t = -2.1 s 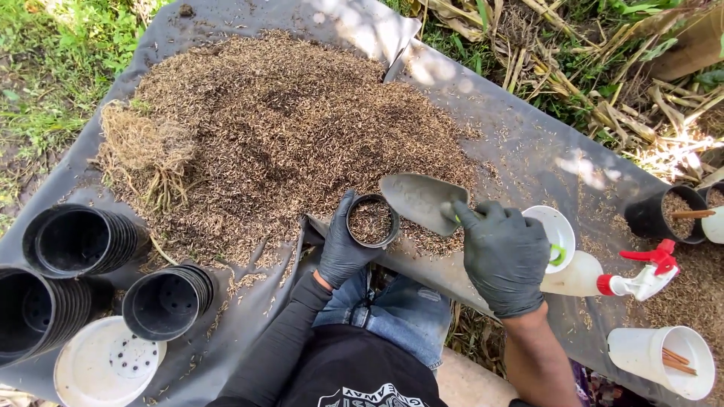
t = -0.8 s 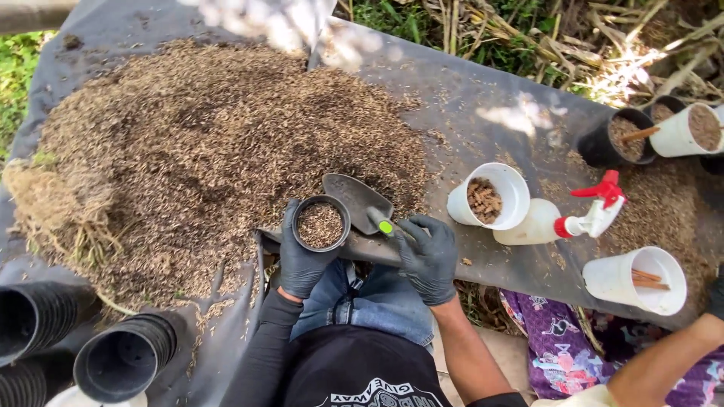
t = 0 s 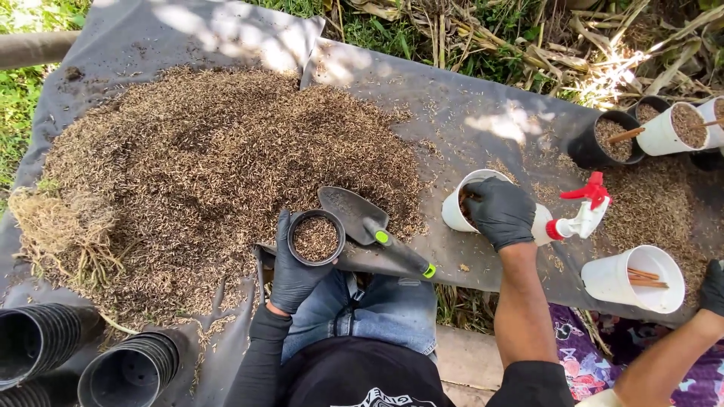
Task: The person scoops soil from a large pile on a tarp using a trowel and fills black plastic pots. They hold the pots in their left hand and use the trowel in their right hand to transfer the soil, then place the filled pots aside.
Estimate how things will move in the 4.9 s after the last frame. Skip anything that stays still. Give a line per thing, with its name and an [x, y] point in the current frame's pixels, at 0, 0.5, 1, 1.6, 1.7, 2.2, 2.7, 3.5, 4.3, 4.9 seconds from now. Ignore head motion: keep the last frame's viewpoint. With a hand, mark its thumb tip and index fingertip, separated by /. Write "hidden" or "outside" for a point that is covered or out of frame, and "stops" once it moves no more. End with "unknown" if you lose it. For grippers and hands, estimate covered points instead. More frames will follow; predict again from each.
right hand: [464, 199]/[463, 194] [419, 228]/[423, 218] [313, 241]/[309, 235] [313, 238]/[316, 237] [314, 236]/[318, 235] [316, 236]/[313, 236] [314, 240]/[314, 239] [313, 239]/[319, 243] [316, 236]/[317, 238] [375, 255]/[385, 229]

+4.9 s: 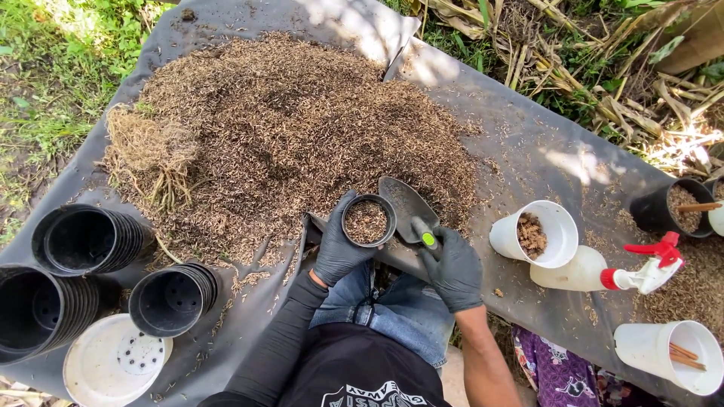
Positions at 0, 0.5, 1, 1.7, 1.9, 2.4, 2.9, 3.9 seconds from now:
small black plastic pot with soil: [368, 222] [327, 211] [336, 215] [349, 215] [347, 215] [363, 217] [371, 218] [373, 219]
garden trowel with black and green handle: [422, 231] [445, 266] [423, 238] [430, 229] [424, 233] [466, 238] [441, 236] [452, 239]
left hand: [381, 246]/[348, 189] [347, 236]/[299, 181] [355, 240]/[312, 187] [368, 236]/[327, 191] [368, 237]/[325, 189] [380, 241]/[340, 189] [390, 243]/[359, 191] [390, 245]/[359, 189]
right hand: [420, 254]/[436, 233] [452, 276]/[447, 256] [426, 254]/[438, 229] [489, 259]/[484, 245] [438, 238]/[448, 232] [488, 248]/[497, 242] [460, 236]/[473, 231] [473, 244]/[484, 237]

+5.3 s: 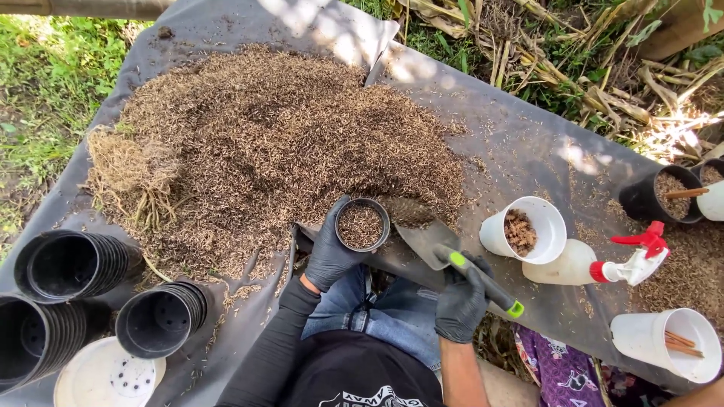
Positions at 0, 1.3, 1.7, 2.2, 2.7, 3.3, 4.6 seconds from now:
garden trowel with black and green handle: [451, 256] [448, 266] [437, 249] [436, 262] [438, 256] [423, 248] [453, 252]
right hand: [470, 270]/[480, 259] [468, 275]/[482, 268] [458, 260]/[476, 252] [454, 266]/[468, 258] [448, 275]/[463, 263] [437, 257]/[454, 247] [470, 263]/[479, 255]

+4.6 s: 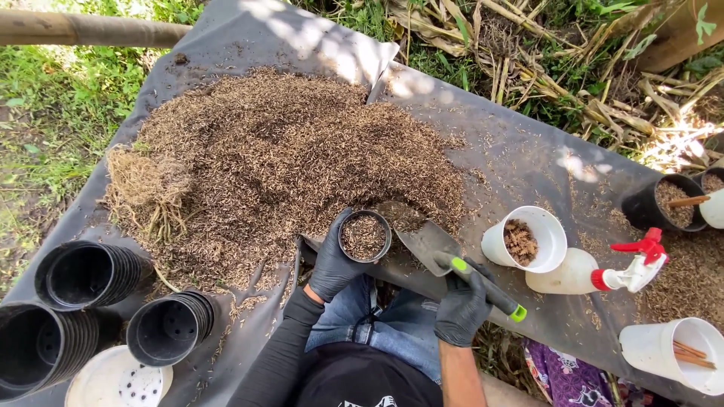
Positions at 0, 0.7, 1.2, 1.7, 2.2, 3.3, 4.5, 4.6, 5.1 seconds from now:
garden trowel with black and green handle: [454, 261] [432, 262] [447, 270] [451, 266] [432, 262] [434, 261] [451, 259] [456, 252] [435, 253]
right hand: [471, 272]/[480, 264] [453, 271]/[466, 259] [468, 279]/[485, 268] [471, 276]/[487, 269] [450, 268]/[467, 261] [450, 267]/[467, 260] [468, 271]/[486, 267] [462, 268]/[478, 265] [446, 268]/[459, 262]

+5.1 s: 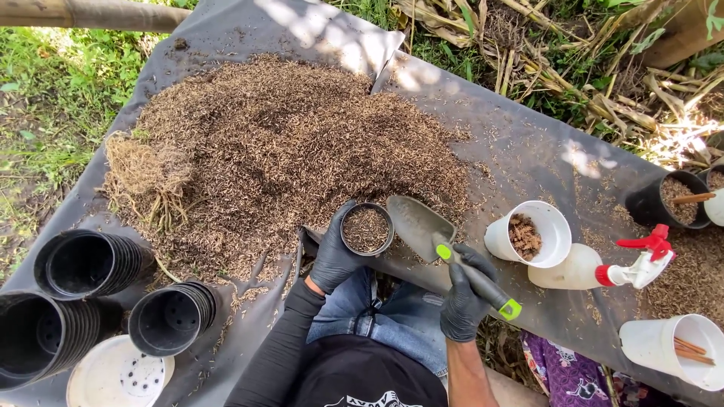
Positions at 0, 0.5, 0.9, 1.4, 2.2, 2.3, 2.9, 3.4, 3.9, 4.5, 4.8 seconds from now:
small black plastic pot with soil: [366, 230] [367, 230] [368, 229] [371, 230] [376, 232] [375, 230] [379, 230] stops
garden trowel with black and green handle: [441, 248] [456, 255] [453, 261] [452, 263] [451, 263] [450, 262] [454, 264] [460, 264] [451, 266] stops
left hand: [382, 256]/[352, 203] [380, 257]/[348, 197] [376, 258]/[351, 199] [390, 259]/[348, 202] [389, 260]/[354, 204] [383, 256]/[355, 202] [400, 254]/[360, 205] [401, 254]/[355, 207] [402, 251]/[355, 207] [406, 247]/[359, 210] [396, 254]/[356, 207]
right hand: [452, 262]/[466, 257] [473, 265]/[485, 258] [473, 269]/[481, 264] [469, 273]/[482, 267] [462, 275]/[476, 266] [460, 274]/[470, 268] [465, 279]/[476, 273] [467, 279]/[480, 274] [461, 279]/[474, 274] stops

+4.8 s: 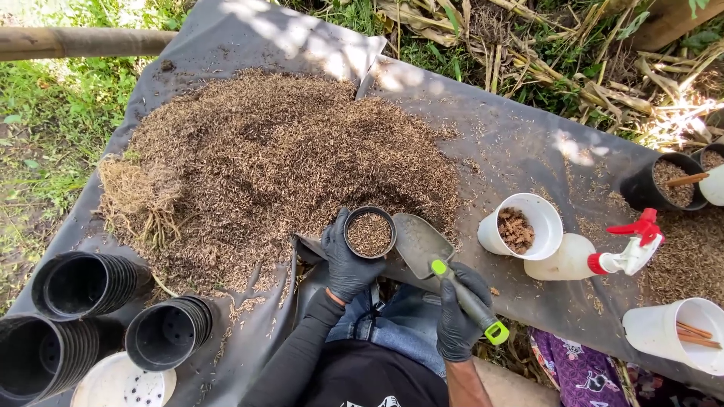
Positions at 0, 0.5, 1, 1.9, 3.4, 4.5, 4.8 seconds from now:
garden trowel with black and green handle: [437, 265] [436, 264] [444, 262] [449, 263] [462, 269] [429, 271] [463, 266]
right hand: [445, 280]/[457, 273] [444, 279]/[456, 270] [451, 277]/[465, 270] [458, 275]/[471, 268] [486, 286]/[502, 276] [444, 283]/[455, 275] [478, 281]/[492, 281]

